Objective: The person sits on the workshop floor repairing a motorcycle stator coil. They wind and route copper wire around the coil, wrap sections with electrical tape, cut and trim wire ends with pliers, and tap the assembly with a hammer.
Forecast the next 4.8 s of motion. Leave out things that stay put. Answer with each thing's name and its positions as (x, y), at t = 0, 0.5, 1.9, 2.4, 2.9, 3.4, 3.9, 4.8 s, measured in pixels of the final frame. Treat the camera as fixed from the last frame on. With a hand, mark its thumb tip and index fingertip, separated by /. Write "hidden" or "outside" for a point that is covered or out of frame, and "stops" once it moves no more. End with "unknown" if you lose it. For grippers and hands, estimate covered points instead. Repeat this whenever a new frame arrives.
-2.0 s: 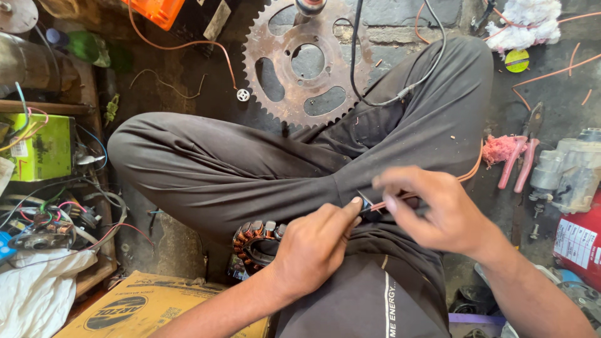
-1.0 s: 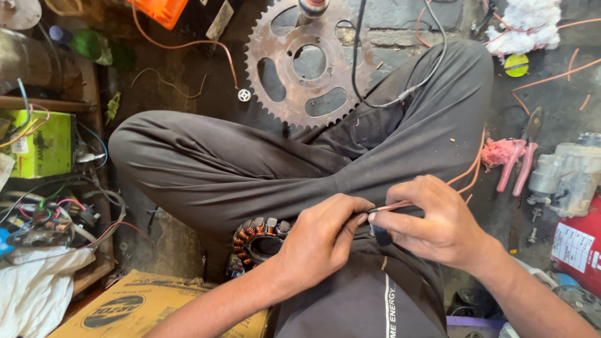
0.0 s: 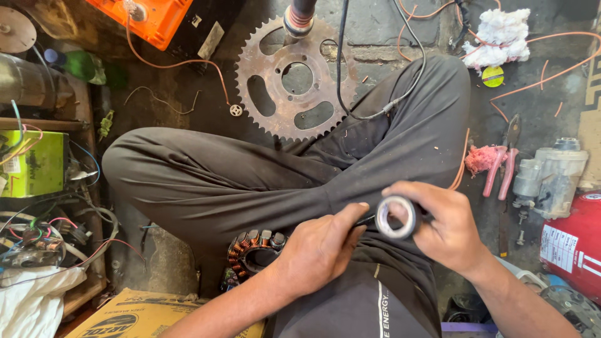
black electrical tape roll: (397, 217) (378, 219) (376, 192) (405, 223) (380, 194) (399, 245) (388, 209) (398, 219)
bundle of orange stator lead wires, partly taped: (370, 219) (378, 208) (393, 211) (377, 215) (389, 210) (388, 219) (395, 209) (410, 214)
left hand: (361, 232)/(364, 204) (363, 220)/(370, 202) (367, 228)/(380, 202) (369, 228)/(370, 195) (375, 222)/(374, 198) (373, 227)/(376, 212) (377, 225)/(381, 198) (378, 236)/(394, 208)
right hand: (391, 209)/(389, 190) (395, 219)/(388, 204) (395, 194)/(393, 167) (398, 212)/(397, 193) (406, 195)/(396, 171) (399, 233)/(404, 217) (406, 194)/(408, 172) (425, 207)/(418, 183)

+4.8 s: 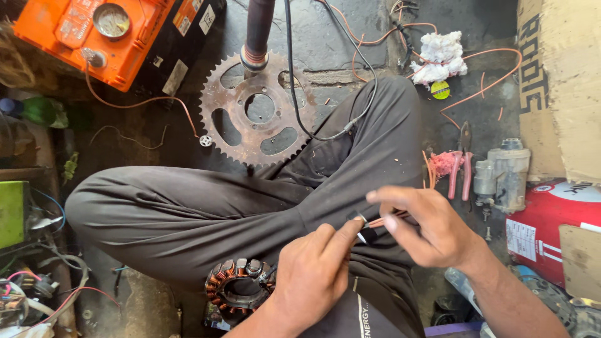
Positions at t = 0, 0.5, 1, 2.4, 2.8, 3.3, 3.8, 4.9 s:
black electrical tape roll: (363, 229) (397, 231) (375, 245) (385, 244) (415, 235) (386, 257) (375, 213) (391, 246)
bundle of orange stator lead wires, partly taped: (374, 223) (368, 237) (381, 221) (392, 230) (384, 247) (392, 228) (395, 226) (380, 216)
left hand: (348, 248)/(358, 220) (355, 251)/(359, 234) (355, 239)/(363, 220) (359, 253)/(370, 223) (370, 267)/(380, 239) (366, 247)/(375, 224) (363, 256)/(382, 215) (360, 232)/(366, 207)
right hand: (387, 216)/(377, 193) (384, 222)/(379, 205) (391, 242)/(377, 229) (404, 228)/(397, 213) (404, 221)/(397, 200) (404, 252)/(394, 233) (408, 205)/(413, 180) (386, 243)/(395, 219)

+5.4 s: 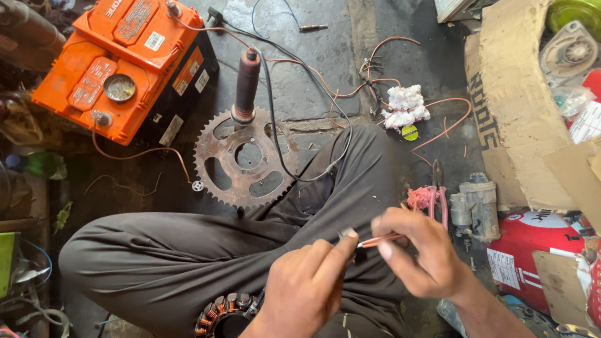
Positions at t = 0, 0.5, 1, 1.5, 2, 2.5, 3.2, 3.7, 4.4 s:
black electrical tape roll: (349, 239) (379, 252) (348, 246) (341, 248) (337, 236) (376, 286) (353, 284) (350, 242) (373, 241)
bundle of orange stator lead wires, partly taped: (370, 242) (360, 270) (367, 260) (377, 261) (363, 266) (347, 272) (356, 260) (368, 260) (345, 267)
left hand: (337, 270)/(351, 236) (350, 287)/(362, 265) (353, 277)/(354, 246) (341, 282)/(351, 257) (344, 241)/(346, 230) (334, 285)/(331, 273) (329, 278)/(335, 258) (337, 281)/(352, 257) (339, 280)/(354, 262)
right hand: (378, 241)/(376, 221) (379, 241)/(371, 220) (380, 267)/(376, 248) (440, 258)/(430, 249) (357, 233)/(361, 224) (361, 269)/(370, 251) (363, 267)/(357, 266) (377, 243)/(381, 207) (384, 236)/(385, 212)

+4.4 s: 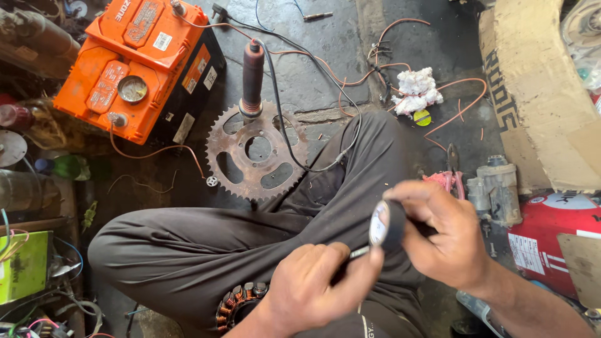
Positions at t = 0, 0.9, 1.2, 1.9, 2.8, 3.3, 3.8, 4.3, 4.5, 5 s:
black electrical tape roll: (387, 225) (363, 226) (379, 269) (368, 235) (393, 271) (386, 236) (432, 260) (394, 256) (455, 287) (392, 226)
bundle of orange stator lead wires, partly taped: (360, 252) (385, 242) (382, 239) (388, 233) (400, 244) (403, 241) (393, 264) (408, 246) (415, 263) (411, 236)
left hand: (354, 264)/(368, 246) (347, 263)/(364, 236) (348, 259)/(363, 238) (352, 253)/(365, 227) (360, 264)/(378, 235) (373, 255)/(379, 228) (376, 272)/(386, 266) (369, 265)/(385, 236) (381, 275)/(399, 251) (378, 255)/(385, 230)
right hand: (399, 221)/(399, 196) (392, 223)/(389, 191) (393, 264)/(381, 247) (403, 251)/(390, 243) (404, 251)/(400, 249) (416, 237)/(413, 223) (418, 246)/(422, 213) (407, 250)/(405, 254) (429, 265)/(437, 234) (422, 254)/(415, 245)

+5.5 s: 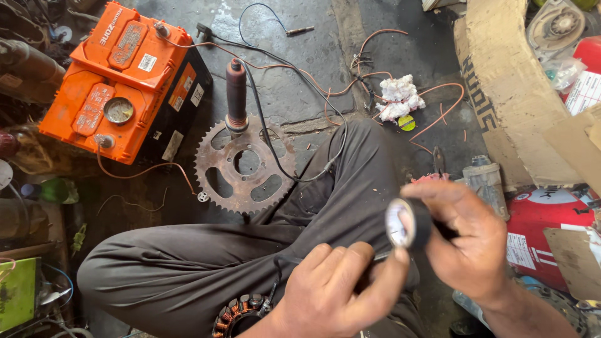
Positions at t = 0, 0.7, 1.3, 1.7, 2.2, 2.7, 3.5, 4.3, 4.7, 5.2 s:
black electrical tape roll: (408, 223) (446, 265) (407, 283) (412, 223) (455, 281) (394, 250) (383, 232) (400, 239) (476, 272) (411, 248)
bundle of orange stator lead wires, partly taped: (380, 259) (404, 265) (410, 253) (386, 263) (413, 257) (411, 243) (407, 241) (415, 239) (422, 266) (429, 247)
left hand: (381, 269)/(397, 246) (383, 276)/(390, 259) (383, 271)/(387, 243) (379, 277)/(403, 250) (388, 271)/(397, 248) (376, 267)/(389, 233) (382, 256)/(384, 229) (379, 260)/(390, 226) (408, 285)/(403, 269) (387, 269)/(408, 233)
right hand: (415, 222)/(418, 195) (425, 245)/(423, 216) (419, 272)/(416, 265) (430, 221)/(432, 191) (432, 259)/(436, 235) (419, 254)/(413, 250) (415, 245)/(413, 250) (421, 238)/(426, 245) (456, 254)/(464, 218) (421, 249)/(431, 258)

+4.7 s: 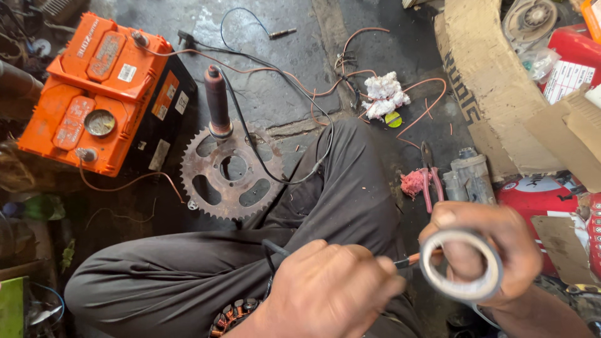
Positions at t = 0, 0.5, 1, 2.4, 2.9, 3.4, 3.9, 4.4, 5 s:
black electrical tape roll: (460, 265) (395, 245) (416, 210) (466, 273) (396, 231) (457, 234) (389, 206) (423, 206) (402, 229)
bundle of orange stator lead wires, partly taped: (407, 262) (413, 243) (388, 253) (419, 248) (418, 236) (418, 247) (406, 203) (387, 203) (387, 201)
left hand: (393, 282)/(386, 267) (372, 267)/(390, 230) (381, 256)/(405, 234) (389, 268)/(404, 238) (386, 256)/(396, 221) (393, 272)/(410, 237) (378, 212)/(376, 200) (377, 218)/(380, 206) (370, 211)/(371, 200)
right hand: (440, 248)/(446, 212) (407, 245)/(415, 253) (444, 217)/(456, 177) (449, 250)/(456, 227) (426, 238)/(432, 230) (448, 220)/(441, 198) (440, 242)/(431, 194) (496, 236)/(405, 196) (515, 252)/(406, 214)

